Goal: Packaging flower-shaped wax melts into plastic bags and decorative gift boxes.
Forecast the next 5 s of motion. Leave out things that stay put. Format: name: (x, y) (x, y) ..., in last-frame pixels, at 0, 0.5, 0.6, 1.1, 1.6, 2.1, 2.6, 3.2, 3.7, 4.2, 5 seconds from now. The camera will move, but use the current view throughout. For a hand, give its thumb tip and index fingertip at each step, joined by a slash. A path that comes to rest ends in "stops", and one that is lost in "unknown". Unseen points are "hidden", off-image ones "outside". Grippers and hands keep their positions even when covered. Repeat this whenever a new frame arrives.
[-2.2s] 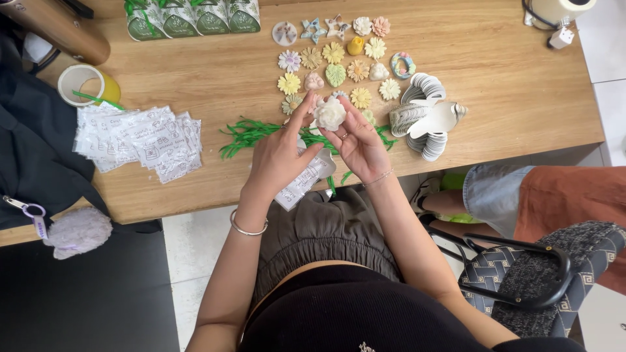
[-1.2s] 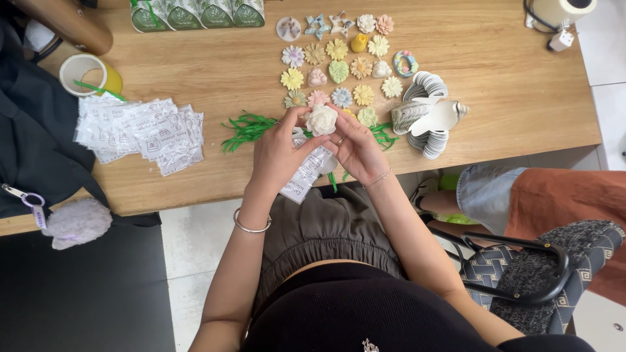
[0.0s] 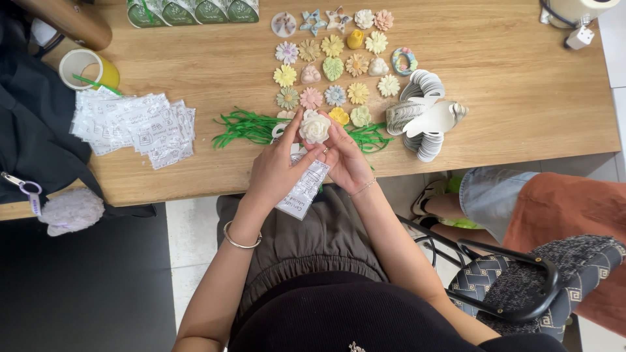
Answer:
white rose-shaped wax melt: (314, 127) (315, 128) (313, 128) (311, 131) (309, 132) (310, 132) (312, 131) (311, 130) (309, 131) (311, 132) (310, 108)
small printed plastic bag: (303, 189) (304, 190) (304, 190) (302, 191) (300, 193) (301, 192) (302, 191) (302, 184) (302, 180) (301, 180) (286, 160)
left hand: (322, 151)/(300, 107) (321, 154)/(299, 111) (320, 154)/(300, 111) (316, 156)/(296, 115) (315, 156)/(295, 116) (315, 155)/(295, 116) (315, 154)/(295, 116) (318, 148)/(294, 126) (320, 149)/(293, 131) (317, 151)/(300, 118) (314, 138)/(309, 86)
right hand: (336, 129)/(320, 113) (336, 127)/(319, 112) (335, 127)/(318, 112) (333, 128)/(315, 114) (330, 129)/(312, 116) (330, 128)/(312, 116) (332, 128)/(314, 115) (332, 127)/(320, 124) (329, 132)/(316, 123) (333, 130)/(317, 118) (327, 115)/(319, 100)

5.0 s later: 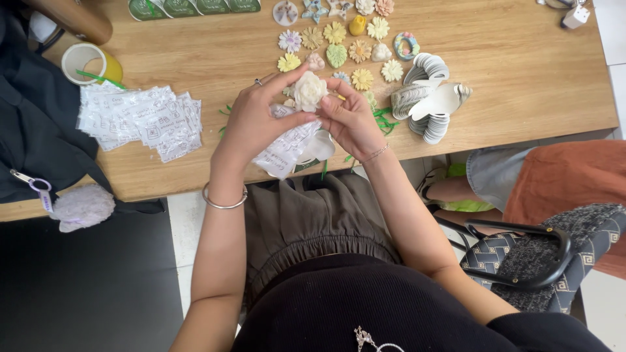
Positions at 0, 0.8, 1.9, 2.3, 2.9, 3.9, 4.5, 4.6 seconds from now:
white rose-shaped wax melt: (309, 92) (318, 94) (327, 103) (320, 99) (328, 97) (329, 101) (330, 107) (331, 112)
small printed plastic bag: (287, 146) (300, 149) (312, 154) (308, 152) (314, 151) (316, 152) (301, 151) (303, 152)
left hand: (314, 122)/(307, 68) (318, 116)/(309, 72) (333, 124)/(315, 86) (322, 117)/(308, 85) (333, 119)/(317, 79) (336, 121)/(317, 86) (315, 107)/(329, 114) (316, 112)/(335, 125)
right hand: (327, 98)/(317, 83) (311, 117)/(327, 70) (349, 97)/(334, 89) (317, 119)/(330, 87) (350, 102)/(328, 97) (351, 102)/(336, 83) (343, 115)/(340, 99) (345, 112)/(341, 104)

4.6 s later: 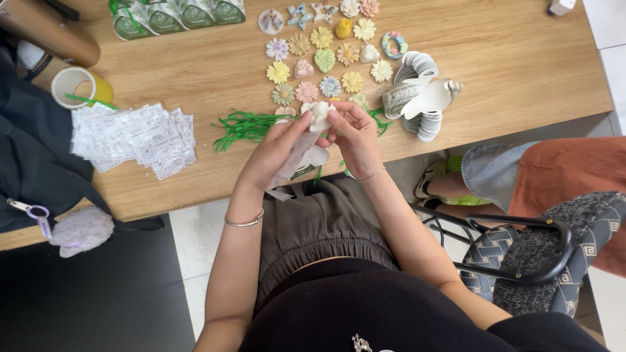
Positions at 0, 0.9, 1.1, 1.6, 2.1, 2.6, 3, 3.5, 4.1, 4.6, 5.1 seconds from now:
white rose-shaped wax melt: (320, 115) (354, 112) (372, 83) (369, 96) (367, 97) (366, 91) stops
small printed plastic bag: (295, 156) (300, 178) (299, 176) (301, 152) (298, 122) (306, 149) (307, 162) (292, 153) (126, 141) (131, 139) hidden
unfolded petal-shaped paper box: (313, 156) (313, 156) (313, 156) (313, 156) (313, 156) (313, 156) (313, 156) (313, 156) (313, 156) (244, 167) (279, 156)
left hand: (305, 116)/(325, 128) (316, 156)/(303, 134) (310, 156)/(300, 137) (284, 146)/(288, 132) (288, 137)/(281, 111) (311, 144)/(276, 88) (291, 126)/(285, 128) (276, 163)/(280, 147) (145, 155)/(139, 143) (175, 165)/(160, 150) (259, 187)/(260, 178)
right hand: (334, 115)/(330, 106) (351, 125)/(349, 105) (367, 92)/(374, 69) (367, 97)/(366, 85) (365, 101)/(363, 87) (314, 146)/(312, 139) (323, 148)/(317, 152) (335, 141)/(330, 142) (327, 148)/(322, 147) (302, 182)/(276, 164) (311, 179)/(294, 173)

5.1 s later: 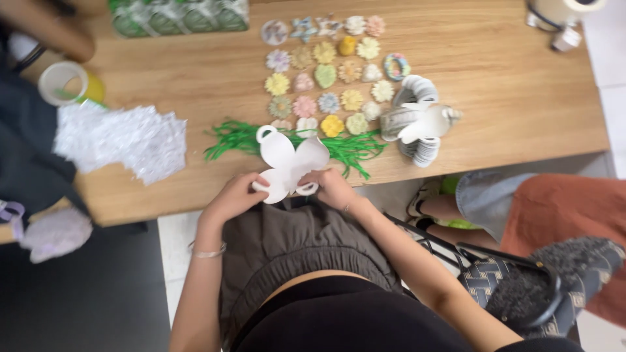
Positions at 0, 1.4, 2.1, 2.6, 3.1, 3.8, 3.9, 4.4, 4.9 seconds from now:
unfolded petal-shaped paper box: (291, 168) (425, 115) (431, 122) stops
green and white gift box: (232, 15) (232, 15) (232, 15) (232, 15) (245, 16) (255, 37) (261, 48) (312, 169) (306, 182)
single green ribbon: outside outside outside outside outside (256, 17) (262, 19) (317, 154) (306, 172)
left hand: (264, 195)/(264, 186) (389, 127)/(400, 117) (285, 107)/(294, 88) (237, 27)/outside (233, 19)/outside (249, 32)/(248, 24) (259, 37)/(256, 31) (308, 163)/(308, 157) (290, 178)/(295, 174)
right hand: (315, 191)/(299, 183) (431, 139)/(426, 133) (380, 156)/(374, 138) (347, 156)/(341, 149) (348, 166)/(343, 160) (350, 167)/(344, 161) (350, 167)/(344, 161) (324, 172)/(323, 141) (309, 185)/(307, 168)

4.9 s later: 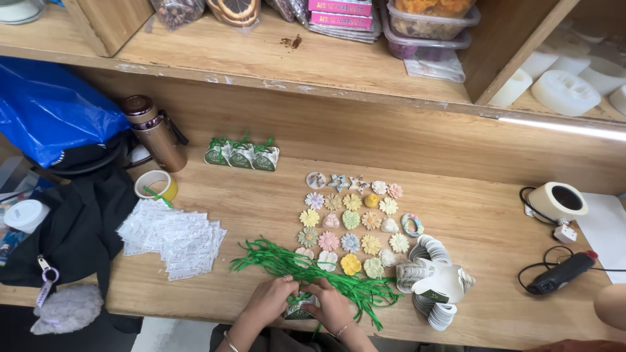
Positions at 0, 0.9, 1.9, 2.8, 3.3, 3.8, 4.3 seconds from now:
green and white gift box: (300, 305) (304, 300) (313, 277) (319, 273) (311, 276) (313, 288) (315, 283)
single green ribbon: (301, 291) (303, 294) (302, 270) (315, 247) (320, 233) (307, 264) (310, 268)
left hand: (285, 297)/(291, 293) (298, 293)/(291, 295) (275, 273)/(271, 277) (310, 283)/(322, 256) (308, 268)/(300, 265) (312, 274)/(306, 274) (310, 282)/(308, 277)
right hand: (302, 309)/(305, 290) (312, 295)/(317, 296) (338, 257)/(339, 264) (350, 239)/(344, 245) (347, 243)/(354, 232) (316, 270)/(322, 271) (316, 282)/(319, 280)

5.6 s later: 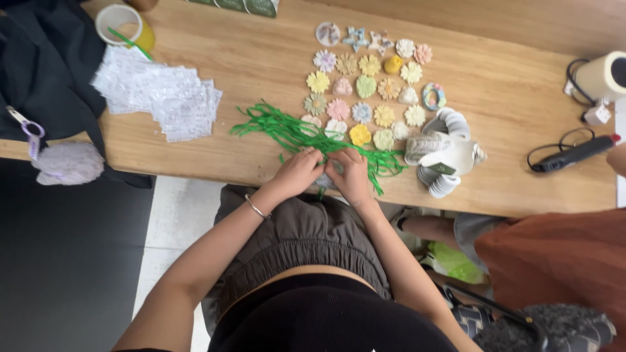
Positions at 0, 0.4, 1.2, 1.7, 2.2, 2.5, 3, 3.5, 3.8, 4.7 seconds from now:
green and white gift box: (324, 174) (325, 176) (316, 177) (310, 177) (310, 177) (318, 178) (312, 183) (316, 177) stops
single green ribbon: (325, 159) (330, 162) (349, 159) (339, 149) hidden hidden hidden hidden hidden hidden
left hand: (323, 166)/(317, 161) (322, 170)/(314, 164) (356, 183)/(353, 135) (290, 141)/(286, 145) (280, 133)/(272, 117) (316, 187)/(306, 178) (305, 184)/(303, 176) (310, 177)/(306, 172) stops
right hand: (329, 163)/(332, 158) (335, 158)/(339, 156) (355, 156)/(355, 153) (387, 162)/(389, 163) (382, 164)/(393, 156) (325, 170)/(324, 162) (314, 172)/(318, 177) (324, 169)/(325, 176) (323, 169)/(325, 174) (323, 166)/(323, 169)

